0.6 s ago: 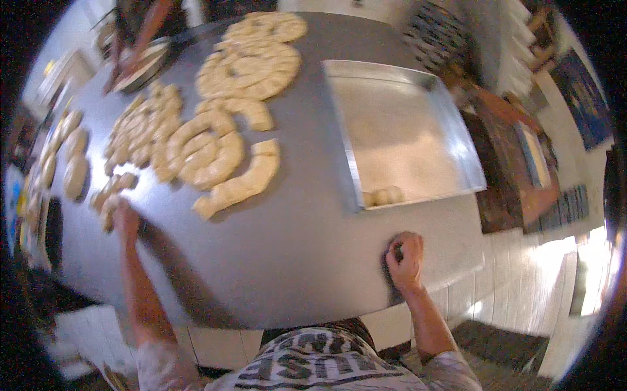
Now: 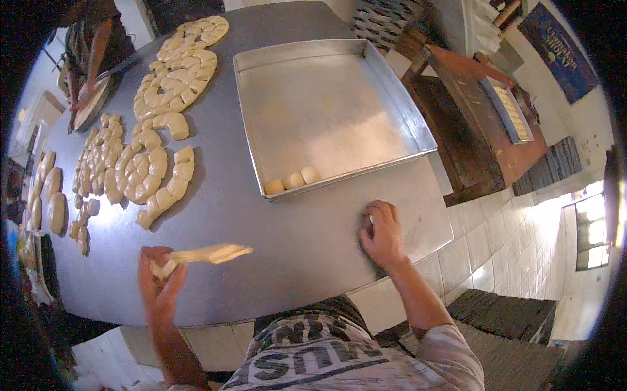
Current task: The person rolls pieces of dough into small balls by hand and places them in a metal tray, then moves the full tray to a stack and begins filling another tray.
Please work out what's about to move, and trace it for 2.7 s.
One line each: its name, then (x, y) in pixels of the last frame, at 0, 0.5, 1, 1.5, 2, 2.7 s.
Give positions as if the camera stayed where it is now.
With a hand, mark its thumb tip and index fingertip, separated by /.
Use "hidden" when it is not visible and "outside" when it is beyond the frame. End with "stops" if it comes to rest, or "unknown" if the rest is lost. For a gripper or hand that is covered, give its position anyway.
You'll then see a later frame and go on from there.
small round dough ball: (371, 220) (329, 169) stops
soft dough piece: (181, 259) (222, 245) (143, 255) (215, 228) (318, 167) hidden
small dough lump: hidden hidden (348, 226) (372, 218) (395, 210) (287, 251)
left hand: (179, 266)/(166, 251) (210, 251)/(209, 246) (141, 259)/(140, 245) (234, 224)/(223, 228) (340, 152)/(322, 156) (193, 237)/(205, 228)
right hand: (368, 222)/(368, 211) (284, 198)/(279, 174) (353, 216)/(361, 199) (339, 211)/(349, 200) (391, 212)/(393, 195) (288, 258)/(277, 246)

